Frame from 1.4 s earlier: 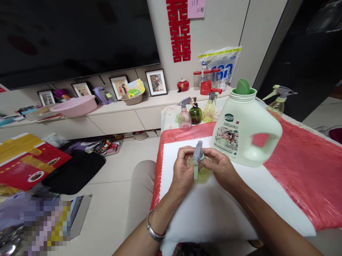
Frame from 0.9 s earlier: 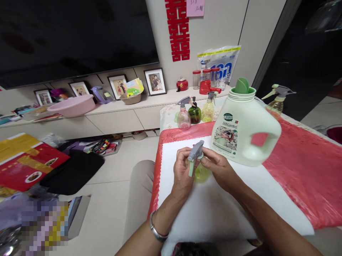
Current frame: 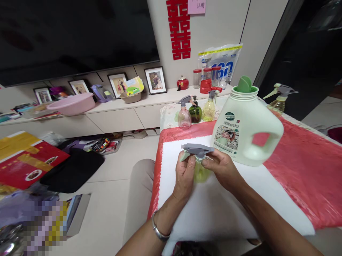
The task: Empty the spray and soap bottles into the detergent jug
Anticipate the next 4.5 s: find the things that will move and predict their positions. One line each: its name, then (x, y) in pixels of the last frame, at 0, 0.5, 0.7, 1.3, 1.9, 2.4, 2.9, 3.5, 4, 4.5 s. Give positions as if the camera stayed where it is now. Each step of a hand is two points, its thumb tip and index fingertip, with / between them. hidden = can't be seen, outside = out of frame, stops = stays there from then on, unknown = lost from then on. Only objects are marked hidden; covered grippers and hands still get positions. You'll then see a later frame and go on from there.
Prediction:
left hand: (194, 155)/(195, 150) (196, 157)/(197, 153) (194, 157)/(195, 154) (194, 156)/(198, 154) (210, 178)/(204, 155) (210, 182)/(206, 156) (213, 183)/(206, 156) (213, 183)/(207, 158) (208, 187)/(207, 157) (212, 191)/(210, 160)

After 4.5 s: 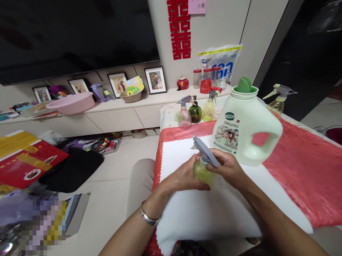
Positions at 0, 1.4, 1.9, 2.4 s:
left hand: (212, 190)/(210, 160) (217, 188)/(215, 158) (214, 182)/(211, 158) (217, 174)/(222, 167)
right hand: (204, 164)/(197, 158) (213, 154)/(209, 148) (215, 155)/(211, 148) (210, 163)/(215, 141)

